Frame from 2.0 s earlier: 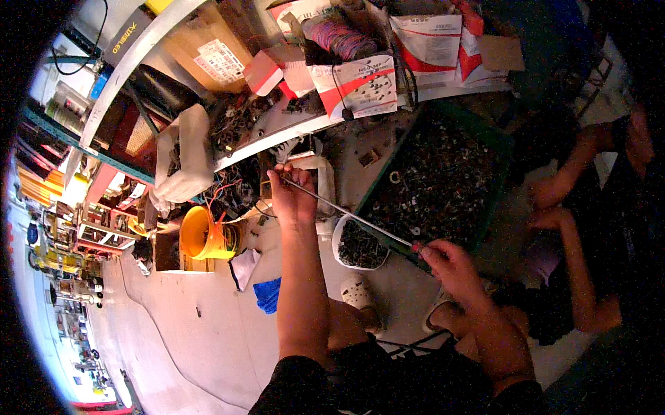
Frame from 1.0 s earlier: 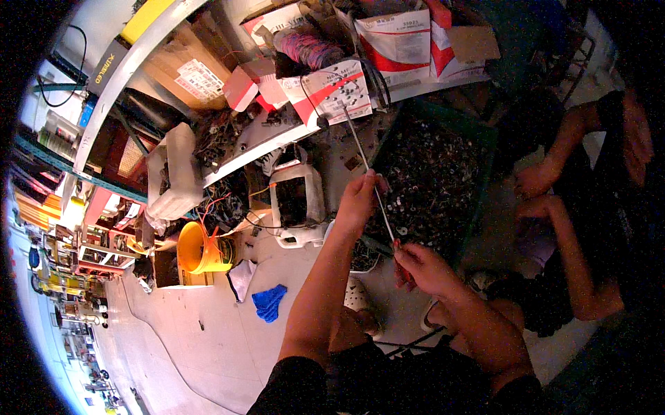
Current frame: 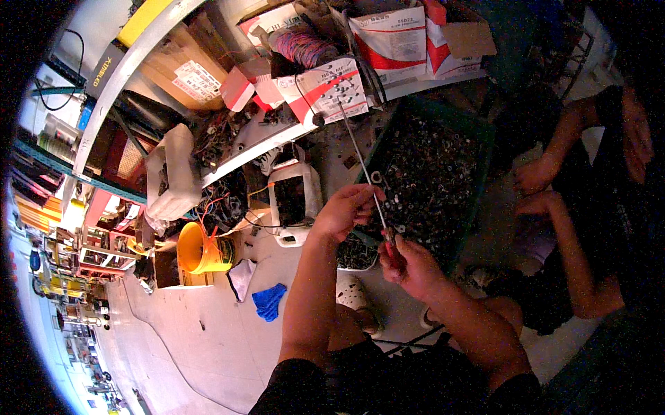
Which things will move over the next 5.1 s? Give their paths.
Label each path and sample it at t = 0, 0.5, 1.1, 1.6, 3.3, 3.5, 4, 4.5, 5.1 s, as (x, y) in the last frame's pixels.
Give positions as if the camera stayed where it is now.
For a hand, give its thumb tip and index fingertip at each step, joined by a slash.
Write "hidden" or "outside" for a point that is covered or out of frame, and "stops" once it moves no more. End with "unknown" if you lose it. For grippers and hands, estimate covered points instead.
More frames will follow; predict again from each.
long red-handled screwdriver: (370, 187) (371, 203) (365, 208) (377, 203) (370, 186) stops
left hand: (372, 188)/(382, 198) (371, 183)/(365, 195) (362, 210)/(373, 218) (387, 208)/(386, 223) (388, 207)/(395, 220) (386, 208)/(394, 221) (384, 205)/(390, 216) (384, 201)/(390, 211) (386, 199)/(391, 209)
right hand: (402, 235)/(384, 238) (380, 257)/(382, 253) (386, 259)/(363, 268) (390, 248)/(387, 246) (396, 232)/(387, 234) stops

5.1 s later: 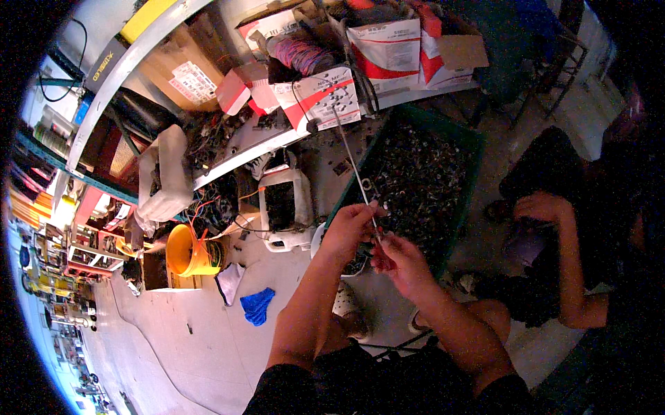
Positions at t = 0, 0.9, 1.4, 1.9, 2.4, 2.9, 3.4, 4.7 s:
left hand: (376, 205)/(380, 215) (369, 204)/(375, 213) (372, 205)/(377, 211) (375, 201)/(383, 210) (379, 199)/(385, 210) (379, 200)/(381, 212) (377, 198)/(381, 212) (326, 189)/(332, 189)

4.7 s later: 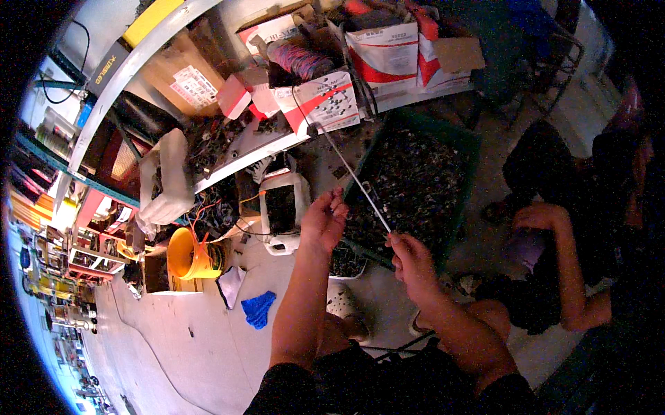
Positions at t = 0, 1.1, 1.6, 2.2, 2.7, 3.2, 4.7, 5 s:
long red-handled screwdriver: (366, 195) (331, 235) (345, 212) (369, 201) (374, 190) (375, 190) (374, 191) (362, 207)
left hand: (327, 192)/(332, 192) (263, 190)/(270, 183) (308, 182)/(322, 179) (361, 189)/(379, 193) (372, 192)/(385, 205) (379, 195)/(387, 205) (346, 189)/(350, 187) (298, 185)/(305, 178)
right hand: (394, 238)/(388, 243) (389, 265)/(386, 267) (397, 254)/(392, 259) (393, 247)/(385, 251) (395, 235)/(388, 238) (392, 234)/(386, 237) (394, 236)/(390, 236) (407, 253)/(403, 258)

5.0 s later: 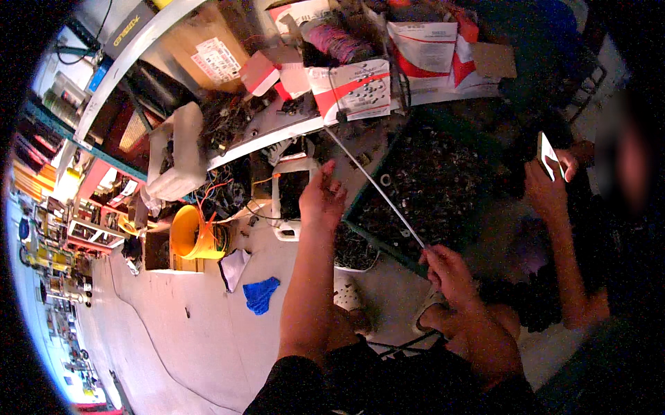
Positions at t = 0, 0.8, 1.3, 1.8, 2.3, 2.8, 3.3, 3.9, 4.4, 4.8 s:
long red-handled screwdriver: (388, 200) (373, 218) (374, 219) (373, 220) (371, 210) (401, 185) (397, 181) (395, 179) stops
left hand: (321, 170)/(329, 165) (279, 163)/(292, 153) (282, 162)/(293, 154) (287, 162)/(298, 157) (319, 158)/(333, 158) (399, 179)/(408, 187) (396, 176)/(405, 185) (403, 194)/(407, 208) (400, 202)/(407, 210) (402, 201)/(401, 212)
right hand: (429, 251)/(423, 255) (432, 261)/(436, 256) (434, 261)/(436, 255) (429, 262)/(437, 249) (414, 267)/(420, 263) (417, 245)/(420, 247) (412, 235)/(415, 241) (411, 234)/(409, 237) (420, 232)/(410, 232) (409, 242)/(407, 236)

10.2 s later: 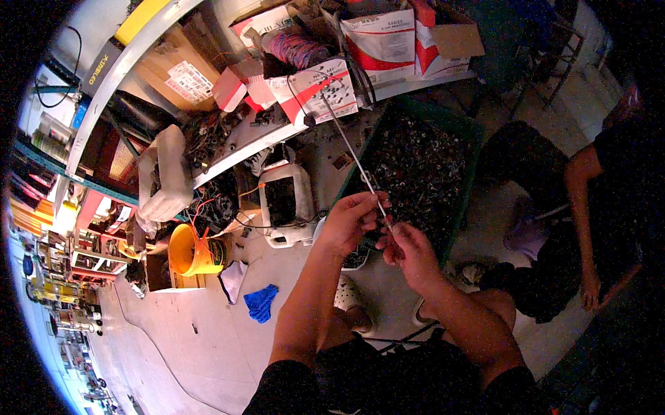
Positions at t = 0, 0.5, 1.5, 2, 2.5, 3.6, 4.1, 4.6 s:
left hand: (373, 195)/(382, 198) (377, 199)/(384, 204) (372, 197)/(386, 195) (374, 196)/(368, 204) (368, 194)/(381, 194) (368, 194)/(371, 198) (372, 194)/(383, 196) (372, 193)/(371, 201)
right hand: (398, 226)/(386, 230) (406, 220)/(382, 233) (405, 224)/(385, 233) (385, 237)/(382, 234) (400, 227)/(384, 229) (392, 228)/(380, 229) (399, 228)/(384, 231) (383, 241)/(385, 228)

